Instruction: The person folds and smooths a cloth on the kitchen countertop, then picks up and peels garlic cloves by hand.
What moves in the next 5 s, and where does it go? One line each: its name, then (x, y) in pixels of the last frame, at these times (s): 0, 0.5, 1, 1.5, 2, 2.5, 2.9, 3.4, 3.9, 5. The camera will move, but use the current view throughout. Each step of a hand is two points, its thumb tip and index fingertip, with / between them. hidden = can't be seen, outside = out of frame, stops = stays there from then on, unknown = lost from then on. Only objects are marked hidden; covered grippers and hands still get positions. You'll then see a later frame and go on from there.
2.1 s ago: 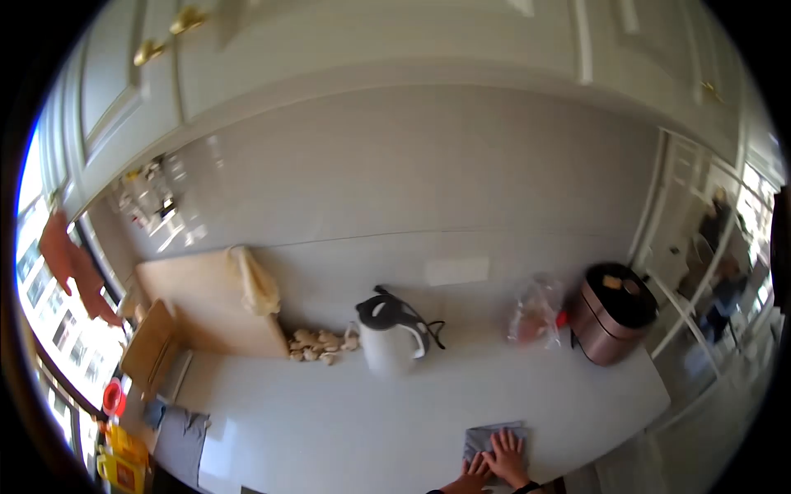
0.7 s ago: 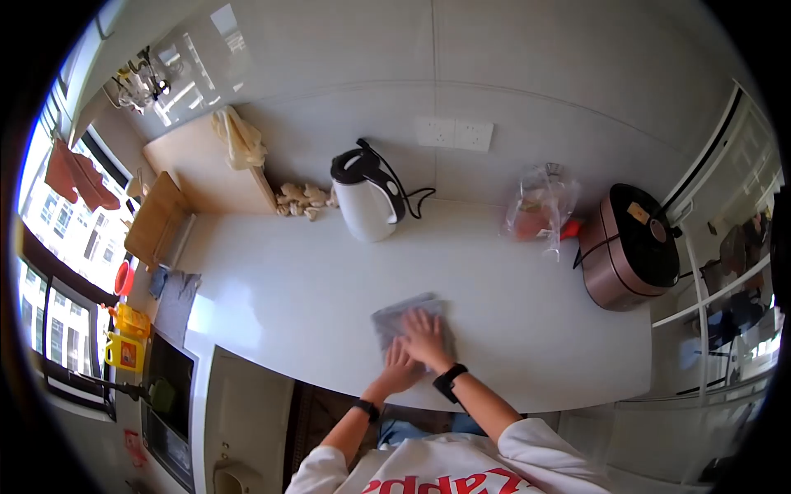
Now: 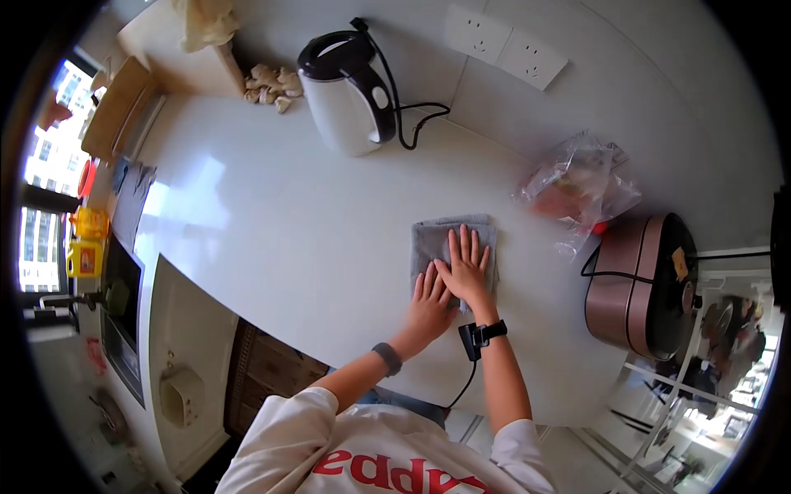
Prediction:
folded gray cleaning cloth: (454, 261) (452, 165) (464, 160) (405, 185) (300, 224) (178, 254) (150, 254) (129, 312) (133, 375) (150, 439)
left hand: (456, 310)/(453, 276) (450, 209)/(450, 173) (452, 199)/(451, 171) (416, 238)/(405, 202) (306, 272)/(294, 242) (186, 285)/(180, 272) (155, 287)/(155, 280) (136, 328)/(137, 320) (146, 385)/(144, 385) (167, 450)/(166, 450)
right hand: (437, 263)/(453, 231) (435, 161)/(453, 139) (444, 151)/(458, 131) (406, 186)/(423, 158) (297, 224)/(312, 192) (182, 260)/(178, 232) (160, 270)/(149, 244) (139, 326)/(129, 318) (140, 389)/(131, 382) (160, 446)/(146, 443)

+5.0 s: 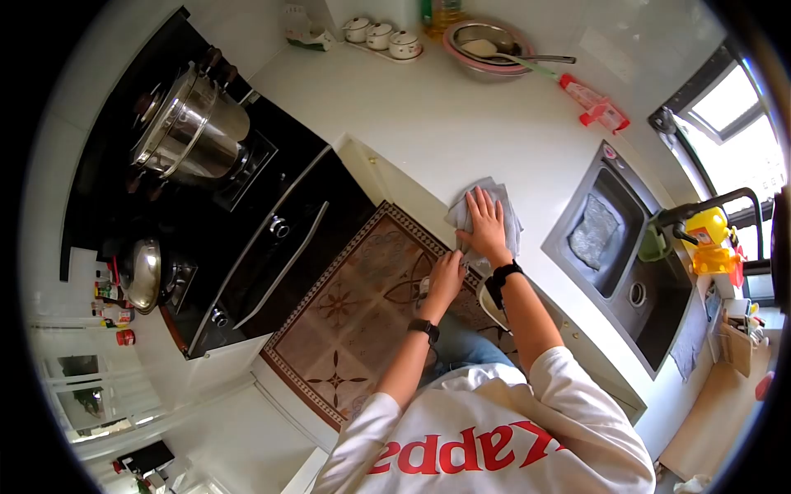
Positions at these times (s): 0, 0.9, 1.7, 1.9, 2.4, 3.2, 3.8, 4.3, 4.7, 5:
folded gray cleaning cloth: (484, 221) (444, 167) (415, 90) (423, 80) (411, 111) (498, 161) (558, 118) (544, 117) (503, 136) (457, 148)
left hand: (460, 268)/(459, 259) (420, 169)/(419, 149) (408, 85)/(411, 76) (418, 74)/(421, 66) (405, 116)/(410, 96) (494, 161)/(508, 146) (556, 107)/(555, 97) (535, 112)/(529, 103) (490, 136)/(490, 122) (434, 148)/(439, 135)
right hand: (462, 232)/(471, 192) (413, 176)/(419, 147) (396, 88)/(409, 73) (405, 78)/(418, 64) (392, 110)/(406, 91) (482, 154)/(506, 141) (541, 105)/(552, 96) (527, 109)/(536, 92) (486, 130)/(498, 109) (431, 149)/(448, 122)

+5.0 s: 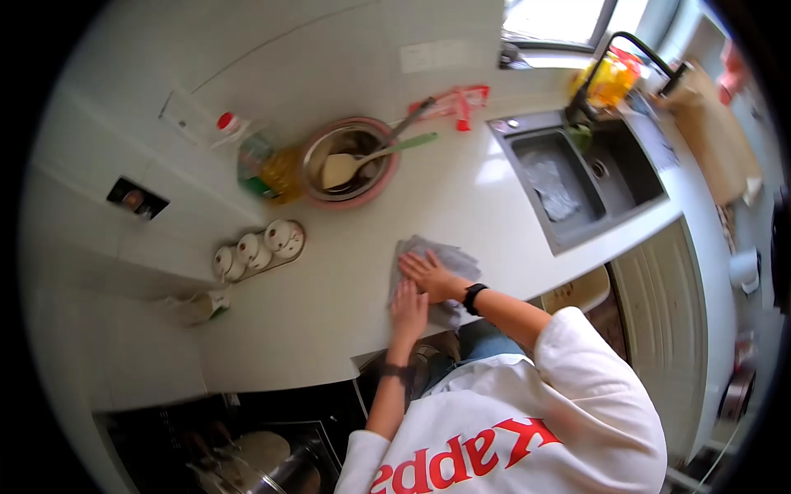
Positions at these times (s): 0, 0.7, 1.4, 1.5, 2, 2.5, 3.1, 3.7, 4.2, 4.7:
folded gray cleaning cloth: (435, 274) (409, 321) (588, 246) (587, 248) (508, 276) (423, 312) (512, 279) (409, 313) (351, 353) (356, 425)
left hand: (425, 296)/(410, 281) (414, 357)/(388, 331) (575, 280)/(584, 243) (574, 279)/(585, 245) (496, 317)/(498, 283) (410, 346)/(400, 314) (496, 314)/(507, 275) (412, 353)/(400, 321) (379, 371)/(344, 361) (396, 433)/(362, 436)
right hand: (419, 297)/(403, 264) (407, 350)/(381, 324) (582, 278)/(587, 237) (580, 279)/(585, 239) (504, 316)/(499, 273) (416, 344)/(400, 309) (502, 317)/(511, 272) (422, 338)/(398, 313) (378, 371)/(335, 363) (382, 427)/(355, 436)

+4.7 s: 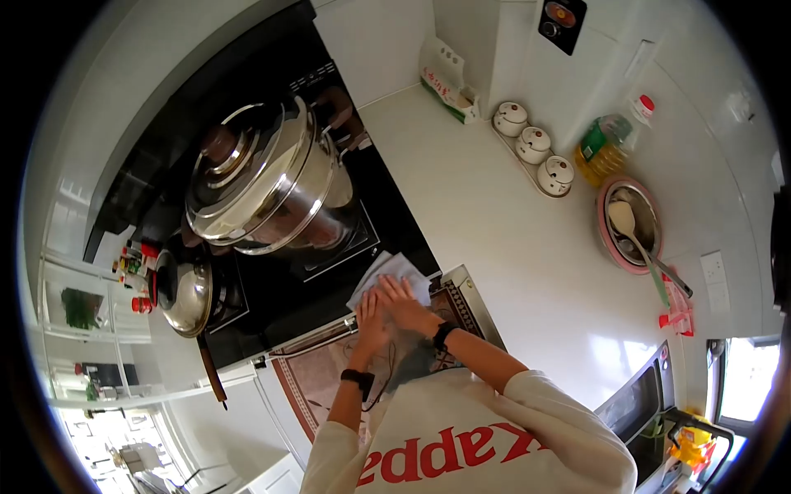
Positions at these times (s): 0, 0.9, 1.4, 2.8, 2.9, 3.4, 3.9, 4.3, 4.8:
folded gray cleaning cloth: (389, 284) (499, 283) (532, 371) outside outside outside outside outside outside
left hand: (387, 325)/(378, 293) (465, 303)/(495, 281) (493, 371)/(526, 367) outside outside outside outside outside outside
right hand: (392, 311)/(378, 287) (478, 304)/(498, 285) (509, 388)/(531, 380) outside outside outside outside outside outside

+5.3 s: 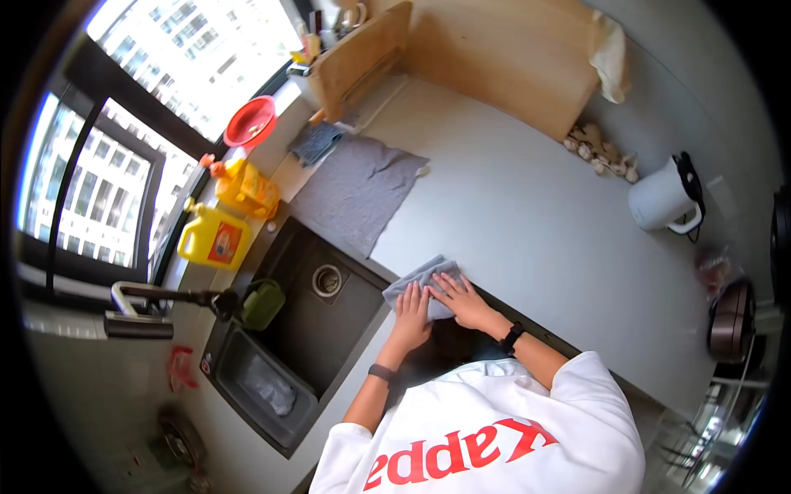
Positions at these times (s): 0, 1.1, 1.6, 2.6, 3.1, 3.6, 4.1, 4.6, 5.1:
folded gray cleaning cloth: (424, 287) (509, 184) (508, 232) (608, 326) (638, 324) (566, 242) (500, 230) (599, 264) (611, 269)
left hand: (429, 324)/(424, 288) (501, 201)/(508, 170) (498, 260)/(507, 226) (595, 351)/(613, 321) (629, 339)/(642, 316) (559, 268)/(567, 235) (503, 262)/(500, 223) (591, 285)/(601, 253) (606, 290)/(615, 259)
right hand: (459, 311)/(431, 288) (511, 205)/(517, 175) (519, 263)/(516, 232) (603, 352)/(617, 326) (630, 347)/(644, 318) (568, 270)/(569, 236) (517, 259)/(508, 228) (598, 289)/(605, 256) (607, 299)/(616, 264)

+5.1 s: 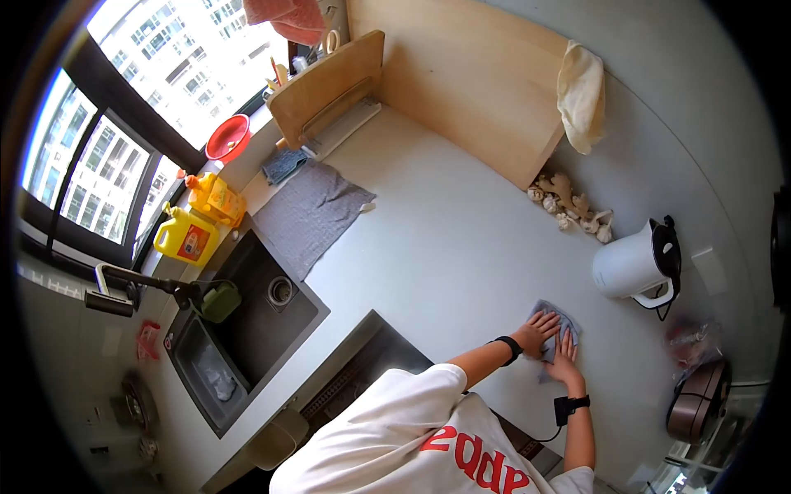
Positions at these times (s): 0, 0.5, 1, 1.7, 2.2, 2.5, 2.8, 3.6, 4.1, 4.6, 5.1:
folded gray cleaning cloth: (552, 335) (470, 309) (392, 325) (419, 240) (415, 175) (447, 152) (475, 150) (574, 224) (633, 345) (549, 285) (499, 252)
left hand: (540, 357)/(558, 325) (481, 315)/(484, 279) (404, 343)/(399, 308) (417, 317)/(421, 278) (417, 250)/(428, 218) (430, 226)/(439, 194) (441, 206)/(452, 177) (500, 252)/(516, 223) (513, 357)/(546, 343) (459, 302)/(479, 289) (469, 275)/(508, 230)
right hand: (542, 365)/(561, 330) (489, 315)/(491, 276) (418, 340)/(406, 304) (421, 318)/(428, 277) unknown

